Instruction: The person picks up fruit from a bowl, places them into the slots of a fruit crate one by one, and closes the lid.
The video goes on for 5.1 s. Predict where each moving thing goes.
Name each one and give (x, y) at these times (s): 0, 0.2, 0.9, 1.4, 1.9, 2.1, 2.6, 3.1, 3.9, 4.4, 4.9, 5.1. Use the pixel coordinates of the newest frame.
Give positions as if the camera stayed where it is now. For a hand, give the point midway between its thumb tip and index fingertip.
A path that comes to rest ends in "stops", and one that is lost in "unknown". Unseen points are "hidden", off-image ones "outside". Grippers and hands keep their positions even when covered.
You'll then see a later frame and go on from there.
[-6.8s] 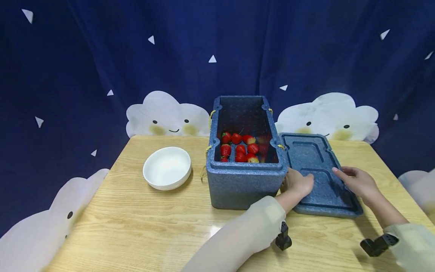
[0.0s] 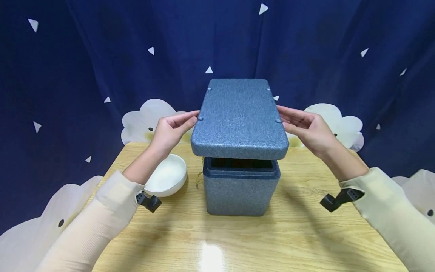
blue foam crate lid: hidden (238, 115) (242, 116) (241, 123) stops

